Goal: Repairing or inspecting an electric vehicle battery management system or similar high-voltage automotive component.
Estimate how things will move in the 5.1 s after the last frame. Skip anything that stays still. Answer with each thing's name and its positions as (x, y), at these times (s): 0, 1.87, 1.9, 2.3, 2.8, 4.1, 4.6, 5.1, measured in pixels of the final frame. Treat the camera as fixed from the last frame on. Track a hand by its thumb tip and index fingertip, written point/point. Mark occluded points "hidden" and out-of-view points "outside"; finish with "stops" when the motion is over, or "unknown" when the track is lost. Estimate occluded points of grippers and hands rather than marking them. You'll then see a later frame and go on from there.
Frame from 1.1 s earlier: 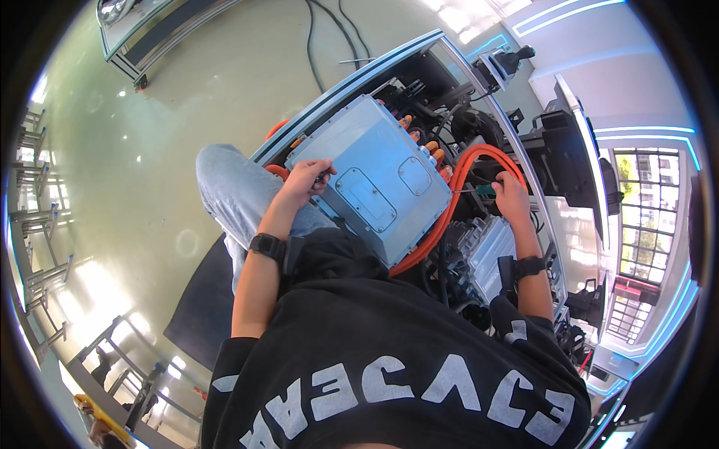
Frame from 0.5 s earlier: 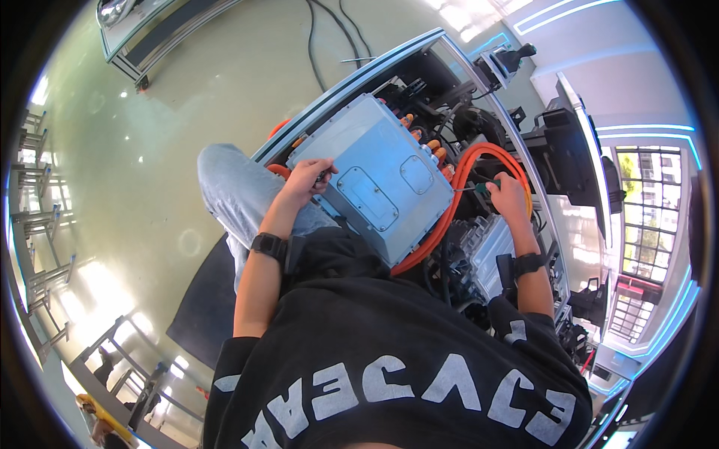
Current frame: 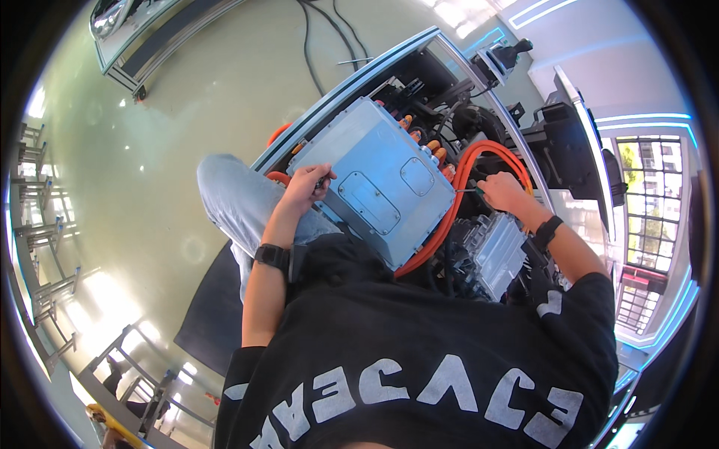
green-handled screwdriver: (479, 190) (476, 194) (476, 192) (475, 191) (410, 198) (365, 195) (360, 190) (366, 192)
left hand: (329, 164)/(333, 177) (329, 166)/(332, 179) (329, 166)/(332, 178) (327, 166)/(331, 177) (325, 171)/(333, 170) (316, 155)/(326, 159) (314, 155)/(321, 157) (318, 156)/(328, 155)
right hand: (485, 195)/(486, 186) (488, 201)/(480, 191) (488, 200)/(481, 190) (483, 194)/(483, 187) (437, 180)/(429, 188) (380, 199)/(370, 200) (370, 199)/(371, 183) (375, 202)/(371, 196)

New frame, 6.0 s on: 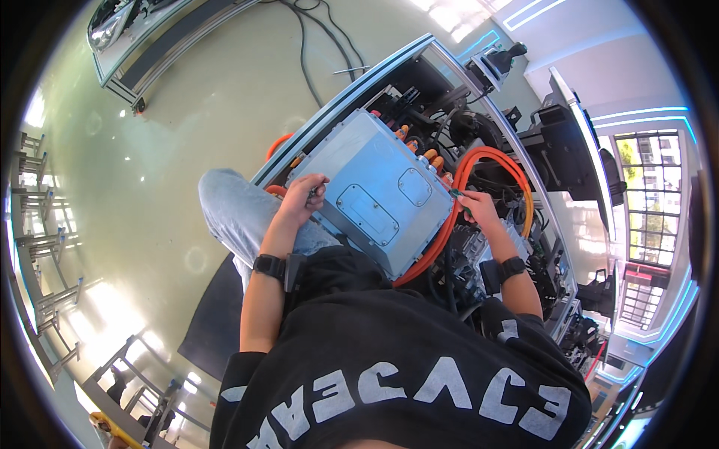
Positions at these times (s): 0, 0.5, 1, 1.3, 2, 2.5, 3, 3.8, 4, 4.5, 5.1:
green-handled screwdriver: (455, 192) (451, 186) (452, 175) (443, 150) (455, 133) (446, 140) (450, 143) (446, 146) stops
right hand: (464, 200)/(460, 198) (456, 191)/(452, 191) (458, 178)/(459, 176) (453, 153)/(451, 147) (450, 125)/(467, 126) (445, 140)/(451, 130) (448, 130)/(460, 128) (449, 139)/(455, 132) (445, 136)/(449, 124) stops

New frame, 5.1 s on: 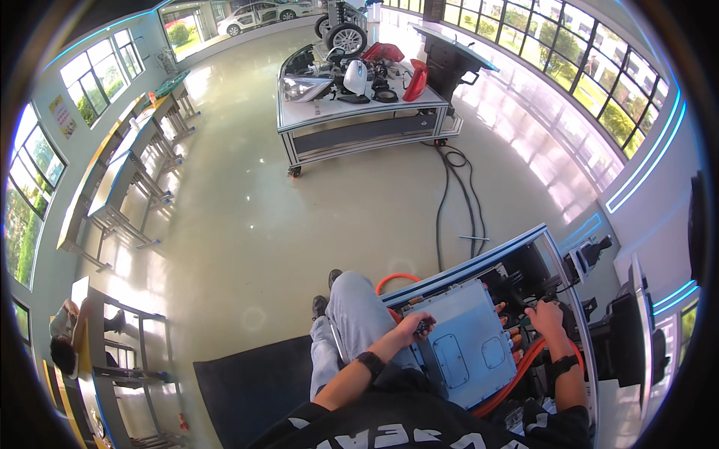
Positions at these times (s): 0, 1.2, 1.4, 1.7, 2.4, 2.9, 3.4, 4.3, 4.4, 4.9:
right hand: (531, 314)/(540, 307) (532, 317)/(539, 312) (531, 327)/(536, 311) (532, 321)/(538, 314) (532, 321)/(538, 313) (536, 319)/(541, 313) (534, 320)/(538, 311) (533, 324)/(539, 315) (531, 323)/(538, 313) (531, 328)/(535, 325)

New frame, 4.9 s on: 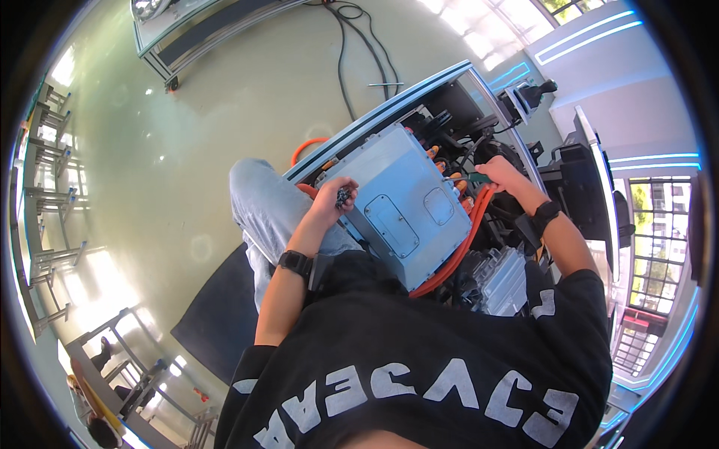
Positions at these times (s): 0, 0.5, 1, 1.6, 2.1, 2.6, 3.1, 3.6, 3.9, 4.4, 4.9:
green-handled screwdriver: (474, 177) (470, 178) (471, 180) (468, 177) (470, 176) (459, 174) (386, 227) (399, 217) (398, 219) (403, 219) (417, 204)
right hand: (476, 176)/(481, 172) (480, 180)/(478, 176) (480, 177)/(470, 170) (484, 179)/(469, 169) (476, 178)/(472, 169) (464, 175)/(462, 167) (403, 230)/(390, 231) (412, 223)/(402, 222) (411, 225)/(402, 224) (416, 223)/(407, 224) (430, 207)/(418, 210)

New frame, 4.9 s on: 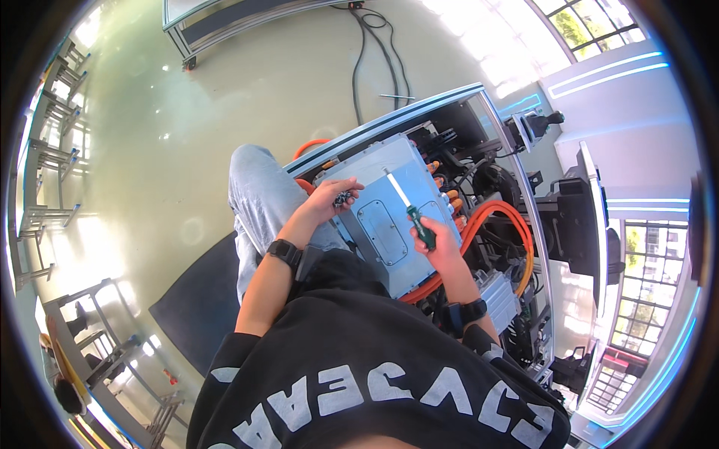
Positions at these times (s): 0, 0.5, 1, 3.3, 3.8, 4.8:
green-handled screwdriver: (413, 212) (449, 206) (451, 206) (459, 157) stops
right hand: (426, 217)/(413, 218) (456, 207)/(449, 210) (458, 206)/(453, 211) (463, 150)/(467, 141) (460, 151)/(465, 143) (466, 158)/(471, 147)

